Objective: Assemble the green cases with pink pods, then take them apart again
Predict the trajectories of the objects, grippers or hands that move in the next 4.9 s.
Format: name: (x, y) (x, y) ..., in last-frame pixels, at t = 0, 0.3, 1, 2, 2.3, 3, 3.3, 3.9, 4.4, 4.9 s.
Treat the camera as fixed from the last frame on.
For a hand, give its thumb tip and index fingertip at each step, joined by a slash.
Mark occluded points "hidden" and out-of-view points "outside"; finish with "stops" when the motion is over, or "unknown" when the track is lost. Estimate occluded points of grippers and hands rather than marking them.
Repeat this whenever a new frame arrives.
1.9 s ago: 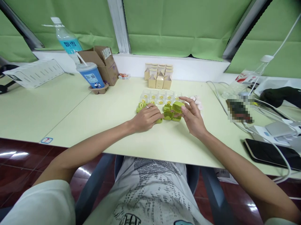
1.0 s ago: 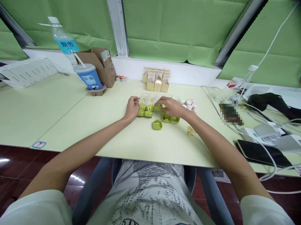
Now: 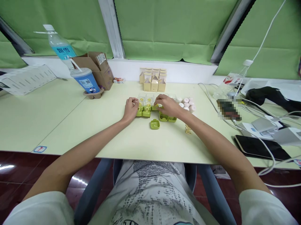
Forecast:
green case lid: (155, 124) (155, 124) (157, 126) (158, 122) (158, 122) (158, 123) (160, 120) (163, 120) (161, 117) (162, 115)
left hand: (137, 102)/(137, 101) (139, 101)/(138, 100) (158, 131)/(160, 126) (164, 128)/(163, 114) (164, 129)/(163, 116) (162, 128)/(162, 117) (164, 128)/(163, 114) (165, 129)/(164, 115) (162, 124)/(164, 108) (162, 123)/(163, 110)
right hand: (158, 107)/(153, 107) (155, 108)/(152, 110) (186, 127)/(186, 126) (162, 123)/(158, 126) (163, 125)/(156, 127) (162, 127)/(156, 129) (164, 120)/(162, 119) (159, 122)/(160, 116) (163, 121)/(162, 118) (164, 117)/(166, 114)

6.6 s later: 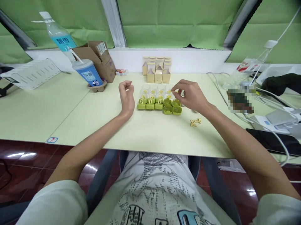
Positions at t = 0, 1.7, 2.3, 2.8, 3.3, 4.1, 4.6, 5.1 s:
green case lid: (167, 103) (167, 103) (167, 103) (167, 103) (167, 103) (169, 105) (166, 119) (164, 107)
yellow loop strap: hidden hidden hidden hidden (202, 118) (193, 95) (181, 102) (172, 104)
right hand: (175, 93)/(171, 94) (196, 93)/(192, 93) (202, 88)/(199, 89) (199, 106)/(197, 107) (205, 121)/(204, 120) (192, 98)/(187, 95) (180, 103)/(177, 102) (174, 106)/(172, 105)

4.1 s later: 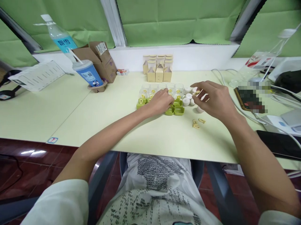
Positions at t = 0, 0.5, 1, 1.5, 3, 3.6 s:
green case lid: (170, 104) (166, 119) (164, 106) (167, 110) (170, 106) (170, 109)
yellow loop strap: (195, 93) (181, 100) (171, 103) hidden hidden (165, 108)
left hand: (166, 104)/(169, 107) (168, 120)/(174, 116) (168, 117)/(170, 102) (169, 120)/(172, 101) (169, 111)/(173, 96) (170, 108)/(166, 107)
right hand: (194, 97)/(188, 93) (180, 102)/(177, 101) (173, 105)/(171, 104) (170, 113)/(167, 117) (169, 109)/(173, 103) (167, 111)/(171, 105)

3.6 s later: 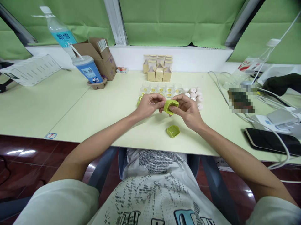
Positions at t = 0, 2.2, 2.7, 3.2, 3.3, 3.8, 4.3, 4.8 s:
green case lid: (171, 106) hidden (167, 98) stops
green case lid: (173, 131) (173, 131) (173, 131) (173, 131) (173, 131) (173, 131) (166, 113) (166, 113)
yellow loop strap: (166, 105) hidden (168, 95) stops
yellow loop strap: hidden (198, 119) (198, 119) (198, 119) (198, 119) (197, 118) (174, 107) (169, 111)
left hand: (171, 105)/(166, 104) (156, 109)/(166, 104) (152, 103)/(154, 100) (157, 109)/(160, 104) (156, 108)/(159, 103) (168, 132)/(176, 121) (167, 121)/(167, 111) (165, 120)/(167, 108)

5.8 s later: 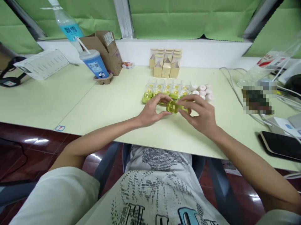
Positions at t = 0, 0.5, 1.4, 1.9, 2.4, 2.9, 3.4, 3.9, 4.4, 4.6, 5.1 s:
yellow loop strap: (174, 108) (173, 107) (170, 106) (170, 106) hidden hidden hidden (169, 105) (175, 99) (173, 100) (173, 97)
left hand: (173, 116)/(171, 101) (173, 116)/(174, 103) (173, 106)/(170, 107) (173, 106)/(170, 107) (173, 105)/(170, 105) (173, 106)/(170, 105) (172, 104)/(169, 102) (172, 102)/(167, 102) (156, 103)/(145, 79) (156, 107)/(145, 81) (156, 106)/(147, 82)
right hand: (177, 109)/(173, 107) (174, 109)/(174, 104) (171, 113)/(176, 106) (173, 112)/(175, 106) (176, 107)/(174, 102) (176, 106)/(174, 104) (175, 107)/(174, 101) (169, 111)/(175, 102) (173, 104)/(175, 104) (173, 103)/(173, 103) (177, 103)/(173, 103)

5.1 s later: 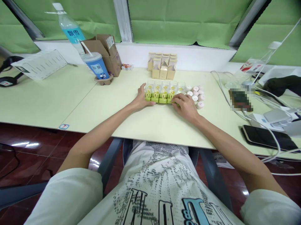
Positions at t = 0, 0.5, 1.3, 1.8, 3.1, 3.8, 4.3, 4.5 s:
green case lid: hidden (179, 99) (179, 106) stops
green case lid: hidden (180, 105) (181, 114) stops
left hand: (155, 105)/(146, 83) (154, 93)/(145, 83) (152, 88)/(147, 82) (152, 88)/(147, 82) (150, 87)/(148, 81) (173, 117)/(184, 111) stops
right hand: (174, 102)/(170, 102) (182, 102)/(178, 101) (186, 99)/(184, 95) (187, 98)/(185, 96) (171, 72)/(170, 83) (187, 100)/(184, 97) (189, 100)/(186, 98) (187, 98)/(185, 96)

